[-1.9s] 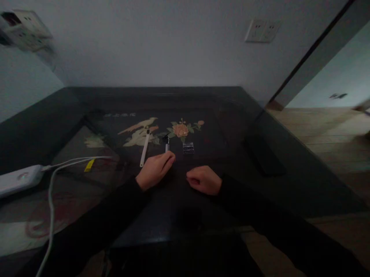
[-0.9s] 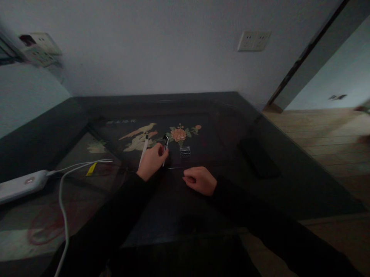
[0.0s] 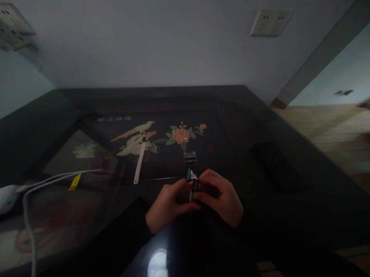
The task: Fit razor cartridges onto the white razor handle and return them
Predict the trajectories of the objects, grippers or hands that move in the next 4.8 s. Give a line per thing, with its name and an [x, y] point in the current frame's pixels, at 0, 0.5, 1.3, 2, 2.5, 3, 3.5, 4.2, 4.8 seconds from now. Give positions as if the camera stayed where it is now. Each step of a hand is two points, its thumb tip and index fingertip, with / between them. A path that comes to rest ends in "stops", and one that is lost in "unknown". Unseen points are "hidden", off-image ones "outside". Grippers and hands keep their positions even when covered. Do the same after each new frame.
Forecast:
silver and black razor handle: [192, 191] [203, 185] [202, 178] [203, 179] [202, 179] [196, 177] [193, 178] [185, 184] [187, 182]
razor cartridge with green strip: [188, 174] [207, 163] [184, 175] [184, 175] [183, 174] [180, 173] [186, 178] [191, 189] [196, 191]
left hand: [201, 207]/[193, 195] [188, 177]/[190, 181] [189, 181]/[188, 168] [189, 182]/[187, 170] [188, 182]/[186, 169] [186, 179]/[179, 163] [190, 185]/[185, 167] [193, 192]/[189, 174] [190, 191]/[197, 178]
right hand: [193, 193]/[193, 188] [206, 177]/[202, 176] [199, 182]/[192, 170] [201, 181]/[190, 173] [201, 180]/[190, 171] [199, 180]/[187, 171] [192, 179]/[186, 169] [189, 183]/[192, 190] [192, 183]/[195, 190]

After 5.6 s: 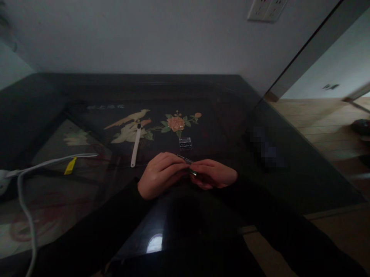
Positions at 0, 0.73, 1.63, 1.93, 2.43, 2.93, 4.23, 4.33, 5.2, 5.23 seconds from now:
silver and black razor handle: [184, 159] [183, 160] hidden hidden [191, 163] stops
razor cartridge with green strip: [193, 172] [187, 165] [185, 164] [185, 164] [188, 160] [193, 157] [209, 143] stops
white toothbrush-like handle: [136, 146] [136, 146] [136, 146] [136, 146] [136, 146] [137, 142] [197, 154] stops
left hand: [184, 172]/[189, 167] [182, 166]/[185, 163] [182, 165]/[185, 163] [182, 164]/[185, 162] [165, 145]/[166, 139] [140, 143]/[136, 141] [190, 167]/[192, 167] [191, 167]/[192, 167] stops
right hand: [188, 166]/[193, 177] [190, 165]/[182, 168] [187, 165]/[181, 165] [186, 165]/[181, 165] [191, 160]/[182, 160] [196, 161]/[185, 154] [214, 143]/[202, 143] [213, 143]/[201, 142] [214, 144]/[204, 147] [214, 144]/[204, 147]

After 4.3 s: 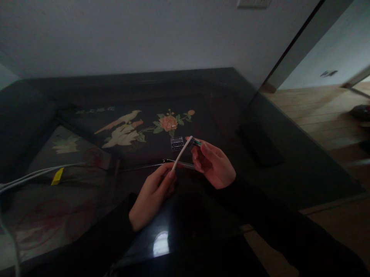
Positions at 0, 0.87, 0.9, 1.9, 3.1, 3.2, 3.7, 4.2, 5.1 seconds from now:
left hand: [179, 170]/[182, 169] [179, 170]/[180, 170] [179, 170]/[180, 170] [179, 171]/[181, 173] [180, 172]/[181, 180] [181, 173]/[182, 180] [182, 176]/[185, 181] [176, 172]/[179, 152] [177, 176]/[179, 153]
right hand: [200, 143]/[189, 142] [200, 145]/[191, 148] [200, 145]/[191, 148] [199, 147]/[189, 148] [196, 148]/[188, 146] [195, 150]/[188, 144] [196, 150]/[186, 144] [197, 149]/[190, 146] [197, 146]/[190, 146]

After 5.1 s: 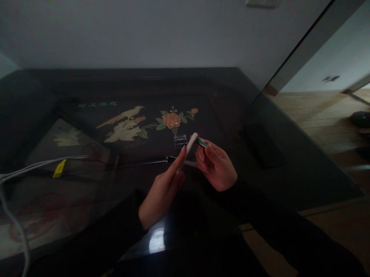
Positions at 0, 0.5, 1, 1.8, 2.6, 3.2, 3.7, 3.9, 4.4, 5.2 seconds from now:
left hand: [182, 173]/[183, 150] [186, 179]/[189, 155] [182, 173]/[182, 150] [183, 174]/[184, 151] [181, 172]/[182, 150] [182, 174]/[183, 150] [182, 175]/[183, 150] [184, 179]/[188, 155] stops

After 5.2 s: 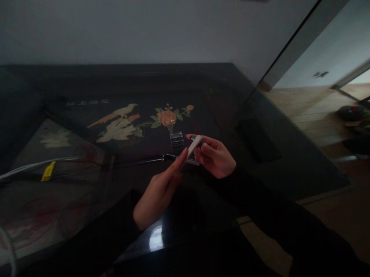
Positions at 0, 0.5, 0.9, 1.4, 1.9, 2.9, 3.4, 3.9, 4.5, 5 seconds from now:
white toothbrush-like handle: [189, 152] [186, 149] [190, 152] [186, 148] [187, 149] [184, 147] [189, 151] [191, 152] [192, 153] [183, 146]
left hand: [180, 176]/[185, 151] [179, 172]/[182, 148] [181, 176]/[186, 151] [178, 172]/[182, 147] [179, 173]/[183, 148] [177, 170]/[180, 146] [180, 176]/[186, 150] unknown

